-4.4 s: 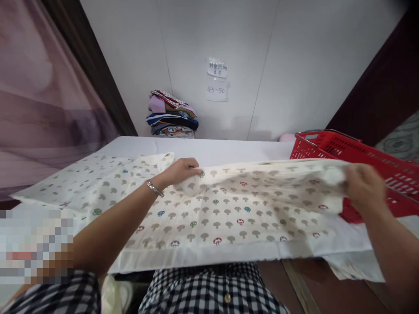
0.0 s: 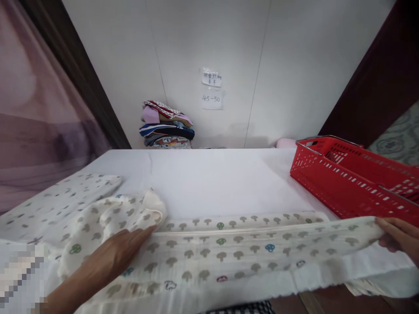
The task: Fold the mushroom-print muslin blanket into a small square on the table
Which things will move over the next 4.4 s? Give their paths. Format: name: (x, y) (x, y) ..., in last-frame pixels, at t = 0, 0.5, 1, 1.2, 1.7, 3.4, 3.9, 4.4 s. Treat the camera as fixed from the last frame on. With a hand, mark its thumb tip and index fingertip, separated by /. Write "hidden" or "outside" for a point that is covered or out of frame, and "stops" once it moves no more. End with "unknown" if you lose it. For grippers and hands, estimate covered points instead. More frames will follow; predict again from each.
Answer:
mushroom-print muslin blanket: (203, 249) (214, 183) (222, 136) (210, 174) (209, 197) (198, 214) (207, 207) (213, 207)

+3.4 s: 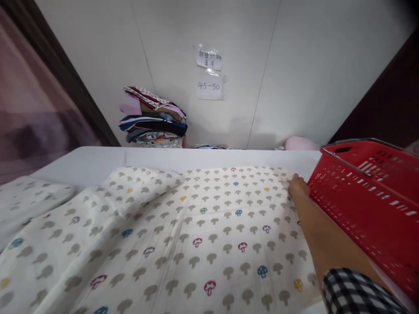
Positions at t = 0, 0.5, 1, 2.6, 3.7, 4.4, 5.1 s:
mushroom-print muslin blanket: (180, 235) (184, 240) (186, 251) (174, 261) (219, 251) (227, 243) (226, 244)
right hand: (292, 181)/(294, 177) (304, 242)/(300, 231) (299, 306)/(289, 275) outside outside outside outside

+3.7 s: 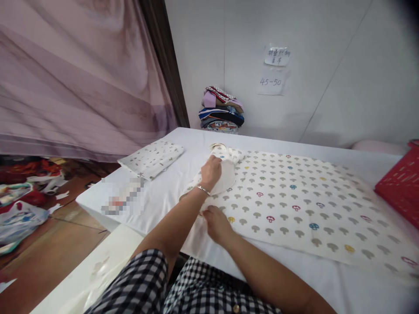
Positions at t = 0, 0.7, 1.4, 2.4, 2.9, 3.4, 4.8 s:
mushroom-print muslin blanket: (278, 196) (282, 198) (281, 198) (280, 195) (251, 189) (240, 190) (212, 179)
left hand: (218, 165)/(221, 163) (230, 181)/(228, 184) (233, 181)/(231, 184) (232, 186)/(234, 185) unknown
right hand: (207, 218)/(199, 215) (207, 217)/(202, 217) (208, 216)/(203, 215) (207, 219)/(202, 214) (206, 221)/(200, 220) (207, 225)/(200, 228) (198, 145)/(200, 144)

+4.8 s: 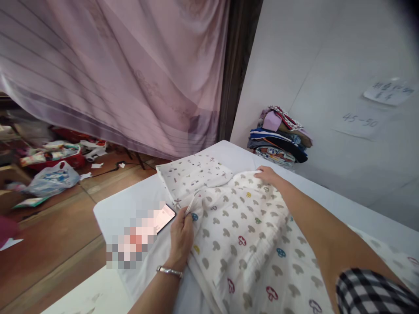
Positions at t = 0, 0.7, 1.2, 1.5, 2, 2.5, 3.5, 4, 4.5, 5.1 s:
mushroom-print muslin blanket: (282, 253) (319, 304) (307, 287) (280, 255) (257, 235) (280, 229) outside outside outside outside
left hand: (189, 214)/(194, 209) (187, 214)/(191, 208) (181, 213)/(185, 205) (175, 211)/(177, 205) (174, 210)/(174, 209) (174, 210)/(176, 209) (177, 215)/(182, 215) (197, 255)/(205, 249) (195, 249)/(198, 252) (185, 246)/(191, 242)
right hand: (255, 176)/(257, 175) (274, 230)/(266, 216) (272, 173)/(268, 171) (264, 136)/(261, 134) (226, 164)/(231, 157) (193, 206)/(192, 194) outside outside outside outside

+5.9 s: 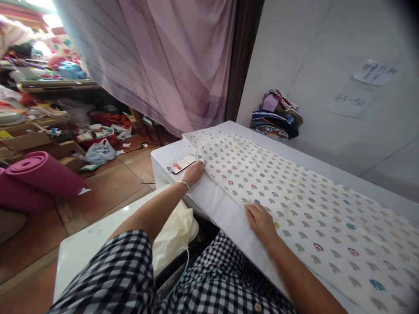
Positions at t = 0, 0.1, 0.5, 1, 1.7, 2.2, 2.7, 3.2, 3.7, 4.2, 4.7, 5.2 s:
left hand: (203, 169)/(206, 169) (205, 170)/(206, 170) (211, 178)/(216, 179) (205, 178)/(211, 178) (205, 179)/(208, 177) (206, 177)/(210, 177) (206, 175)/(206, 175) (250, 216)/(252, 212) (277, 233)/(279, 231) (278, 226)/(275, 228) (277, 231)/(276, 232) (279, 226)/(276, 228)
right hand: (249, 210)/(244, 208) (250, 210)/(244, 207) (245, 210)/(244, 209) (244, 209)/(240, 211) (237, 206)/(233, 206) (238, 208)/(233, 208) (260, 227)/(252, 222) (306, 261)/(296, 251) (345, 288)/(334, 276) (346, 276)/(334, 273) (345, 285)/(332, 272) (338, 277)/(330, 273)

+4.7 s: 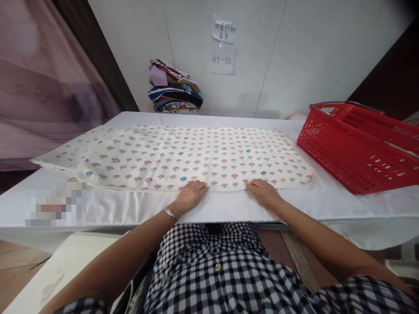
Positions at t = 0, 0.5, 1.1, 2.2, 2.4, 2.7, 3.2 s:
right hand: (253, 189)/(247, 188) (248, 188)/(245, 189) (246, 186)/(244, 188) (238, 190)/(234, 191) (238, 177)/(234, 178) (235, 189)/(231, 190) (238, 195)/(234, 193)

